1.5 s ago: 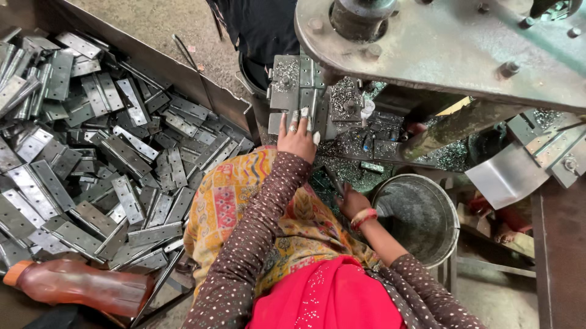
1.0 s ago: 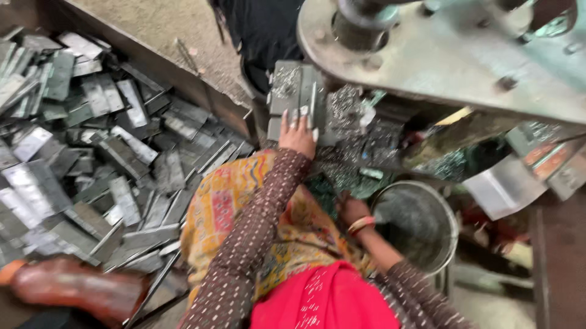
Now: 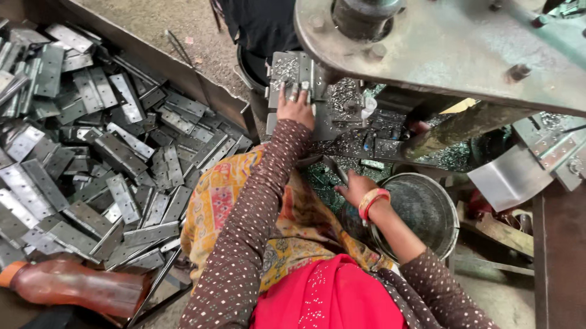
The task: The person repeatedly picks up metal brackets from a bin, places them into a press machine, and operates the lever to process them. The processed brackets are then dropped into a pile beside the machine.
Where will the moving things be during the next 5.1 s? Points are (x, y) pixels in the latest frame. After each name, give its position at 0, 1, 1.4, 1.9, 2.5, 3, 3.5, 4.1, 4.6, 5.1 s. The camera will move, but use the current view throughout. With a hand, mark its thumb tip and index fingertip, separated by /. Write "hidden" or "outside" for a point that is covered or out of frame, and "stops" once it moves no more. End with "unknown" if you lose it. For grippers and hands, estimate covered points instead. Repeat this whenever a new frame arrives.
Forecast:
metal press lever: (337, 171) (344, 178) (342, 178) (339, 175) (337, 174) (332, 181) (330, 186) (334, 184) (336, 176) (341, 184)
steel hinge bracket: (311, 78) (323, 148) (305, 118) (317, 117) (312, 110) (310, 105) (310, 101) (315, 89) (312, 85) (310, 75)
left hand: (311, 115)/(308, 112) (325, 153)/(323, 145) (317, 128)/(315, 126) (325, 140)/(312, 135) (309, 135)/(305, 129) (307, 133)/(301, 129) (313, 129)/(308, 121) (317, 124)/(311, 119) (311, 121)/(305, 118) (279, 119)/(274, 113)
right hand: (338, 192)/(352, 184) (355, 172)/(368, 160) (351, 174)/(366, 164) (351, 177)/(360, 168) (337, 193)/(350, 182) (334, 198)/(345, 188) (335, 200)/(346, 190) (336, 199)/(346, 191) (337, 194)/(351, 184) (338, 195)/(352, 183)

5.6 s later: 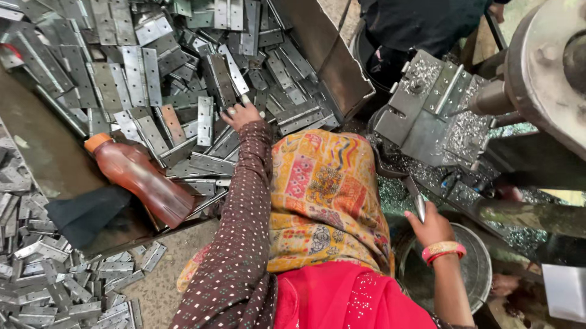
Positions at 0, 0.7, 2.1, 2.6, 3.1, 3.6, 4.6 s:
metal press lever: (415, 196) (414, 198) (399, 203) (412, 201) (402, 206) (395, 208) (427, 212)
steel hinge bracket: (240, 117) (397, 109) (433, 115) (442, 113) (438, 110) (440, 101) (414, 134)
left hand: (253, 114)/(248, 108) (370, 139)/(376, 123) (424, 143)/(413, 136) (421, 149)/(416, 144) (418, 146)/(411, 144) (422, 133)/(414, 130) (419, 150)/(423, 144)
right hand: (407, 214)/(425, 209) (405, 216)/(422, 215) (396, 221)/(408, 217) (402, 220)/(418, 219) (394, 222)/(412, 217) (387, 222)/(401, 217) (445, 210)/(463, 206)

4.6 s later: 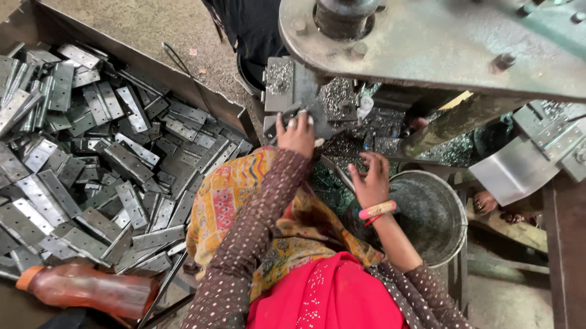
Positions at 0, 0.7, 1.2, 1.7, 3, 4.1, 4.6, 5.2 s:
steel hinge bracket: (295, 119) (303, 110) (305, 102) (303, 102) (304, 81) (304, 81) (304, 81) hidden
steel hinge bracket: (128, 163) (128, 163) (128, 163) (128, 163) (128, 163) (222, 124) (308, 134) (308, 106)
left hand: (308, 129)/(309, 123) (308, 140)/(299, 133) (313, 125)/(302, 120) (308, 133)/(304, 131) (240, 120)/(235, 111) (215, 125)/(203, 110) (322, 157)/(306, 146) (311, 142)/(306, 134)
right hand: (351, 166)/(363, 155) (333, 194)/(345, 184) (336, 197)/(350, 186) (336, 196)/(348, 186) (341, 189)/(354, 179) (341, 189)/(354, 181) (338, 191)/(350, 181) (340, 200)/(349, 192)

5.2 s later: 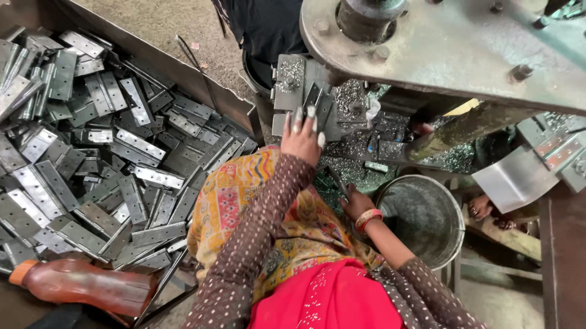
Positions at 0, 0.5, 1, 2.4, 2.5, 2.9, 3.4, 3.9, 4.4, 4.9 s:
metal press lever: (337, 183) (343, 172) (341, 181) (340, 185) (343, 177) (353, 171) (350, 178) (342, 172) (336, 183) (339, 180)
steel hinge bracket: (316, 104) (317, 110) (318, 97) (318, 88) (317, 86) (327, 124) (303, 115) (317, 108) (315, 109) (315, 94)
left hand: (317, 141)/(312, 132) (319, 143)/(314, 140) (316, 131)/(312, 129) (315, 116)/(312, 116) (316, 119)/(312, 119) (324, 141)/(321, 137) (315, 127)/(314, 115) (323, 137)/(314, 127) (316, 137)/(310, 130) (316, 132)/(309, 129)
right hand: (341, 200)/(350, 192) (341, 189)/(356, 180) (341, 196)/(350, 189) (339, 200)/(350, 191) (341, 191)/(355, 182) (359, 163)/(369, 156) (358, 166)/(367, 159) (351, 172)/(359, 165) (337, 202)/(350, 185) (339, 199)/(350, 190)

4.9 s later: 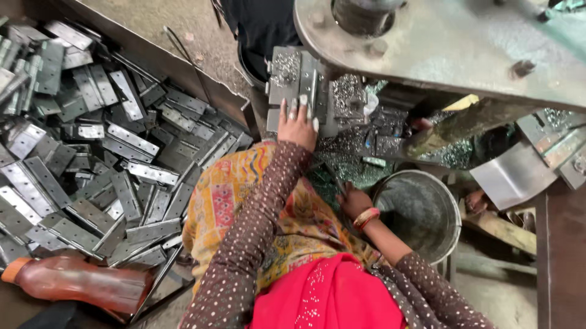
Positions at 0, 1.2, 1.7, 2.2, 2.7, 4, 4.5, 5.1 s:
metal press lever: (335, 179) (334, 183) (340, 168) (347, 171) (340, 172) (338, 171) (332, 181) (332, 185)
steel hinge bracket: (312, 91) (305, 73) (311, 72) (311, 72) (311, 72) (311, 72) (311, 72) hidden
steel hinge bracket: (152, 175) (152, 175) (134, 163) (160, 163) (296, 112) (313, 110) (310, 107) (309, 98)
left hand: (312, 130)/(305, 127) (312, 118)/(312, 104) (174, 147)/(173, 145) (169, 163)/(173, 155) (290, 123)/(289, 120) (316, 139)/(309, 128) (314, 138)/(306, 132) (313, 134)/(306, 131)
right hand: (335, 198)/(346, 189) (337, 199)/(340, 192) (337, 184)/(352, 179) (343, 186)/(356, 177) (338, 186)/(352, 178) (336, 187)/(350, 180) (336, 196)/(346, 188) (335, 198)/(345, 191)

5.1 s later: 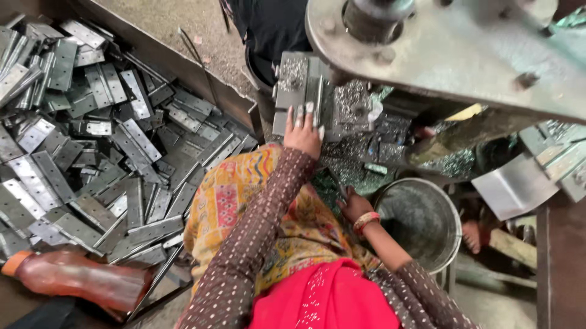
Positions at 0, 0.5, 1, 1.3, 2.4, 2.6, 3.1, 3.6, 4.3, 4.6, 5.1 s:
metal press lever: (337, 186) (340, 182) (337, 185) (339, 170) (352, 174) (349, 174) (335, 180) (337, 180) (338, 180) (341, 174) (353, 178)
steel hinge bracket: (317, 98) (320, 84) (317, 79) (321, 76) (316, 109) (325, 113) (318, 105) (318, 91) (319, 84) (319, 78) (317, 74)
left hand: (319, 134)/(312, 132) (321, 125)/(317, 124) (317, 106)/(313, 107) (319, 111)/(319, 105) (321, 136)/(299, 127) (333, 140)/(318, 136) (317, 136)/(310, 131) (317, 125)/(313, 117) (323, 127)/(317, 127) (321, 111)/(314, 113) (292, 116)/(291, 102)
right hand: (340, 199)/(350, 192) (339, 201)/(348, 194) (340, 201)/(348, 194) (345, 184)/(358, 177) (364, 167)/(375, 159) (361, 168)/(370, 160) (335, 198)/(347, 187) (337, 199)/(347, 192) (337, 197)/(348, 190) (343, 192)/(355, 186) (347, 188)/(356, 175)

